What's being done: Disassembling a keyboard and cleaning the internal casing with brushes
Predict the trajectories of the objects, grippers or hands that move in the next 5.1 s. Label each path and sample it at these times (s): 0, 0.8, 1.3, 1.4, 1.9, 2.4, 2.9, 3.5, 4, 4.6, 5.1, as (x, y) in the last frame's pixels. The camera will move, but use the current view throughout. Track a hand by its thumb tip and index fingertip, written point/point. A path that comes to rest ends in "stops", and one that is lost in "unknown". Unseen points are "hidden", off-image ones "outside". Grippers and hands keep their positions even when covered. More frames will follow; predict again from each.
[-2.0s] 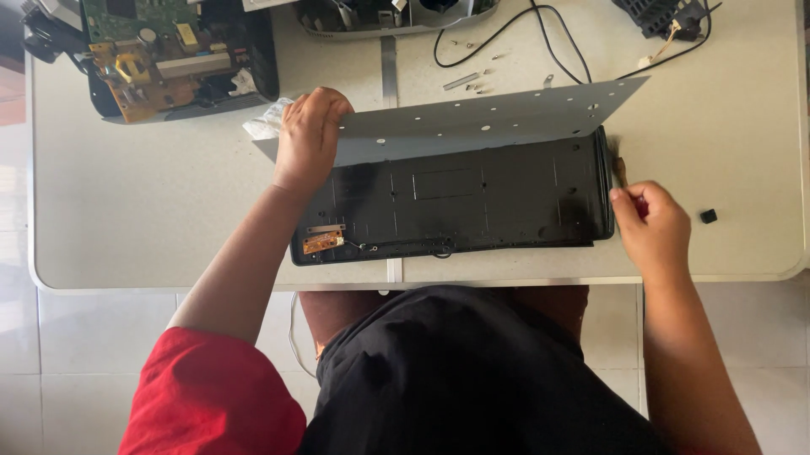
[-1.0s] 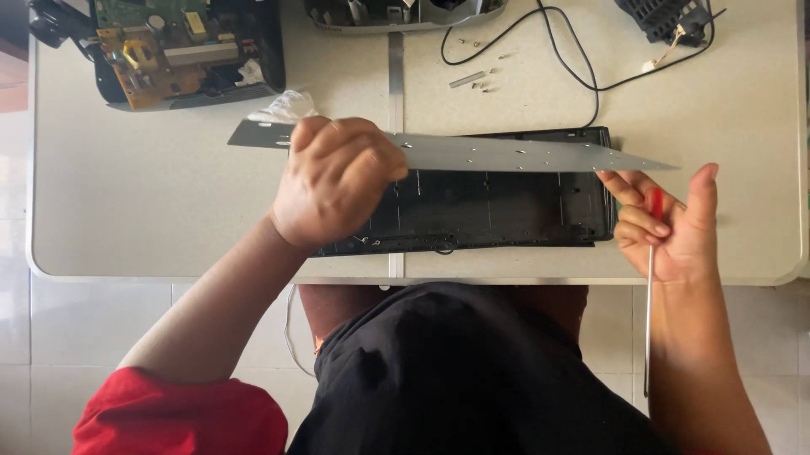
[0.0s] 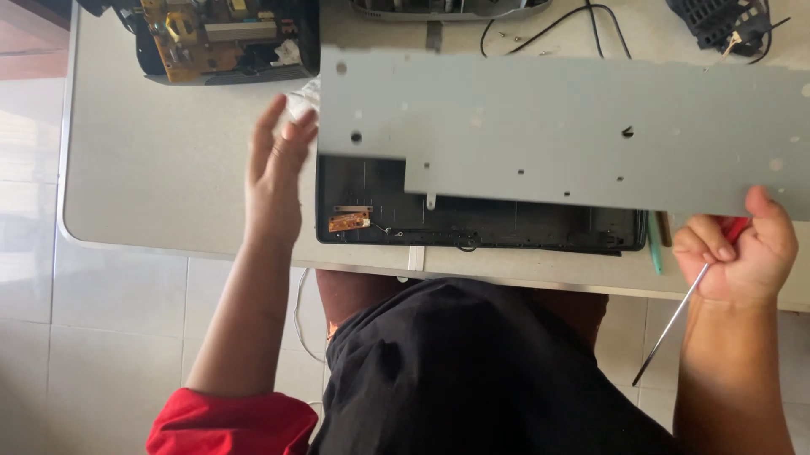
gray perforated metal plate: (582, 129) (689, 153) (739, 185) (735, 178) (734, 168) (757, 185) stops
black keyboard bottom casing: (478, 212) (478, 212) (478, 212) (478, 212) (478, 212) (487, 185) (475, 194) (500, 156) (512, 154) (519, 174) (497, 197)
red-handled screwdriver: (690, 297) (702, 341) (705, 355) (700, 352) (693, 355) (655, 327) (630, 313) (673, 280) (704, 277) (706, 298) (714, 237)
left hand: (290, 132)/(284, 103) (317, 202)/(307, 182) (321, 211)/(313, 197) (322, 210)/(315, 199) (319, 209)/(313, 198) (313, 210)/(306, 199) (295, 211)/(290, 198) (281, 171)/(284, 159) (307, 163)/(312, 162) (313, 180)/(321, 166) (315, 231)/(305, 200)
right hand: (751, 195)/(748, 230) (776, 269)/(753, 276) (780, 314)/(742, 291) (770, 307)/(740, 290) (752, 288)/(719, 284) (630, 249)/(635, 239) (633, 240)/(644, 244) (682, 224)/(692, 218) (695, 211)/(715, 219) (696, 233)/(711, 239) (689, 235)/(693, 226)

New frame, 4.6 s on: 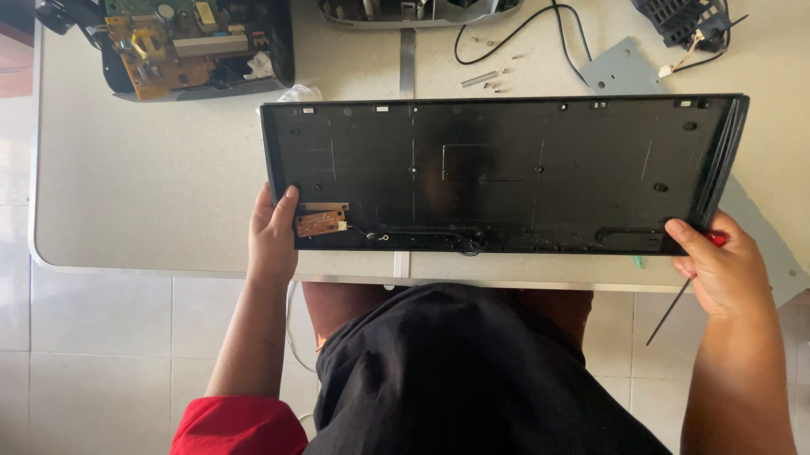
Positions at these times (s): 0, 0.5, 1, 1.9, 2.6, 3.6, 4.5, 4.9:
black keyboard bottom casing: (496, 174) (462, 202) (438, 210) (435, 212) (432, 204) (393, 110) (441, 178) (453, 254)
red-handled screwdriver: (683, 288) (697, 227) (654, 196) (734, 87) (614, 144) stops
left hand: (291, 188)/(299, 174) (298, 239)/(286, 208) (271, 224)/(287, 218) (283, 220)/(296, 220) (272, 212)/(289, 221) (165, 193)/(182, 195) (225, 252)/(195, 225) (239, 234)/(256, 243)
right hand: (673, 224)/(687, 229) (666, 226)/(670, 217) (654, 206)/(658, 193) (798, 104)/(769, 111) (634, 226)/(635, 219) (582, 224)/(593, 216) (493, 213)/(496, 192) (540, 182)/(551, 163)

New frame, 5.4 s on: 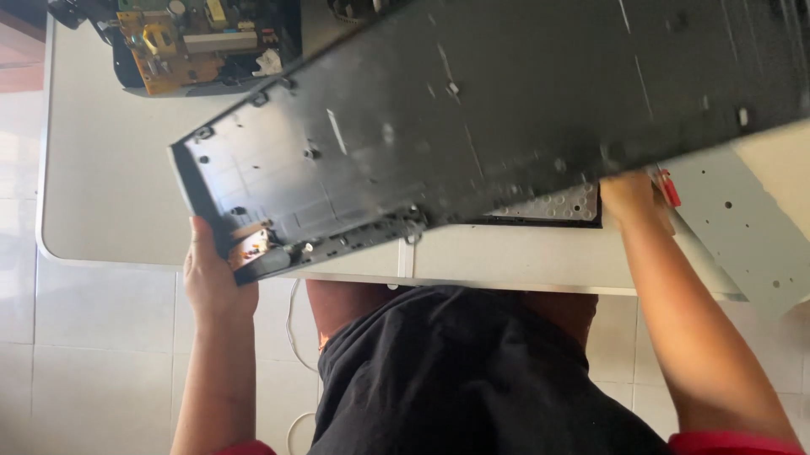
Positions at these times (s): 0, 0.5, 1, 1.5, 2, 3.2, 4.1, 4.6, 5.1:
black keyboard bottom casing: (468, 107) (441, 138) (461, 124) (436, 88) (327, 46) (296, 40) (159, 67) (220, 82) (282, 96)
keyboard top half with rubber membrane: (532, 209) (532, 209) (509, 208) (470, 212) (576, 213) (528, 219) hidden hidden (698, 155)
left hand: (190, 219)/(219, 224) (256, 199)/(250, 197) (257, 163)/(276, 171) (241, 167)/(260, 169) (124, 178)/(150, 175) (143, 152)/(172, 139) (42, 225)/(69, 207) (77, 226)/(100, 210) (133, 226)/(157, 220)
right hand: (586, 152)/(601, 147) (596, 143)/(604, 147) (606, 155)/(608, 149) (611, 191)/(601, 188) (778, 261)/(729, 264) (708, 258)/(665, 238) unknown

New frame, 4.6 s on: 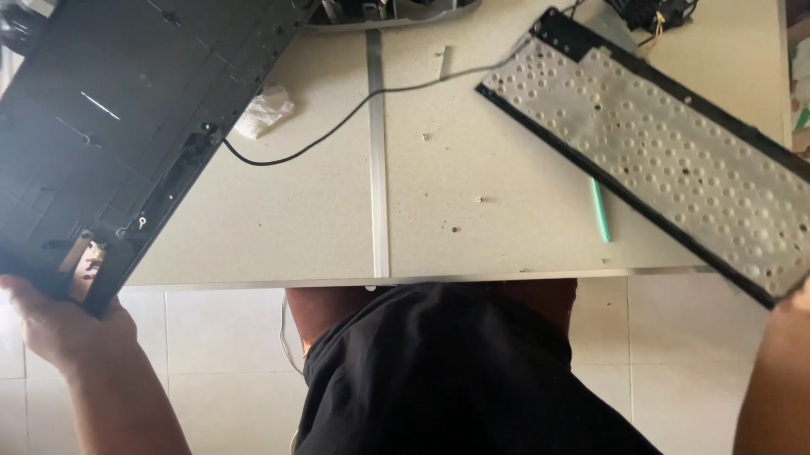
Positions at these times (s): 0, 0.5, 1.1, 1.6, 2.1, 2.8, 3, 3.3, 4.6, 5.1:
black keyboard bottom casing: (139, 101) (218, 104) (236, 100) (193, 103) (207, 105) (198, 94) (202, 90) (202, 76) (342, 186) (253, 137)
keyboard top half with rubber membrane: hidden (656, 118) (635, 102) (628, 98) stops
small screw: (454, 229) (454, 229) (454, 229) (454, 229) (454, 229) (415, 172) (401, 152) (385, 132) hidden hidden
left hand: (2, 276)/(32, 252) (72, 262)/(102, 250) (72, 254)/(95, 242) (62, 259)/(87, 238) (72, 253)/(97, 236) (48, 254)/(76, 245) (52, 256)/(77, 245) (49, 251)/(77, 242) (161, 243)/(146, 220) (50, 260)/(73, 249)

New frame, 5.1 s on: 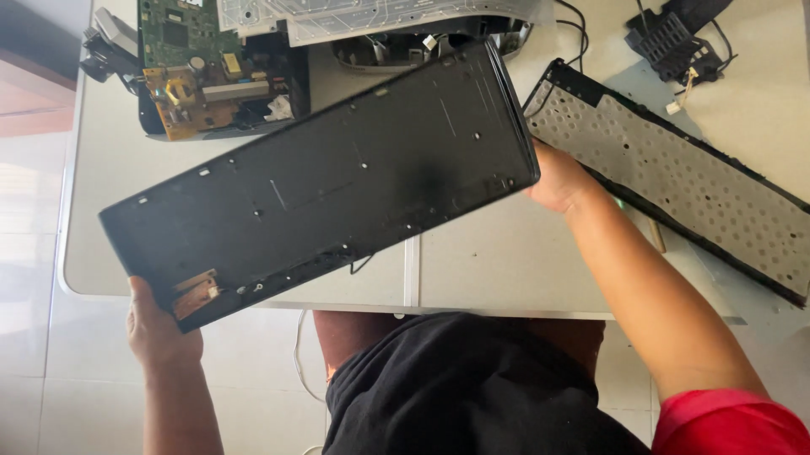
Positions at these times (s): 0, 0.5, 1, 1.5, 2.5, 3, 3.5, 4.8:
black keyboard bottom casing: (329, 187) (343, 232) (434, 249) (456, 238) (465, 235) stops
wooden-handled brush: (656, 235) hidden hidden hidden hidden hidden (679, 240) (709, 351)
crumpled white tissue: (305, 144) (305, 144) (305, 144) (305, 144) (328, 150) (371, 150) stops
left hand: (133, 282)/(150, 273) (149, 293)/(154, 290) (273, 252)/(288, 261) (307, 237)/(310, 236) (321, 165)/(316, 166) (350, 188)/(343, 168) (308, 253)/(309, 240) (310, 253)/(315, 243)
right hand: (502, 147)/(506, 143) (545, 142)/(500, 122) (514, 128)/(500, 113) (514, 175)/(509, 163) (635, 271)/(626, 257) (646, 258)/(646, 235) (668, 256)/(686, 243) (696, 286)/(690, 274)

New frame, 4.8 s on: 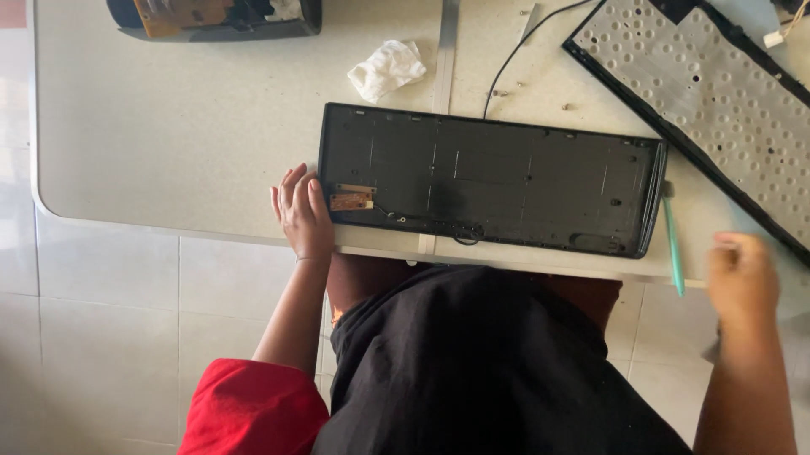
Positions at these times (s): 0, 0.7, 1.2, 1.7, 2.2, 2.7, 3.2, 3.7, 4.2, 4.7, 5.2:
green toothbrush: (673, 240) (609, 164) (555, 97) stops
wooden-handled brush: (724, 316) (646, 245) (559, 166) (536, 227) (561, 221) (616, 246) (626, 246) (663, 253) (684, 248) (699, 245) (691, 252)
right hand: (723, 250)/(718, 237) (611, 171)/(620, 175) (596, 134)/(582, 130) (542, 219)/(537, 220) (562, 217)/(560, 218) (617, 248)/(616, 247) (641, 247)/(630, 244) (691, 250)/(673, 250) (713, 247)/(697, 249) (714, 241)/(707, 240) (703, 234)/(708, 252)

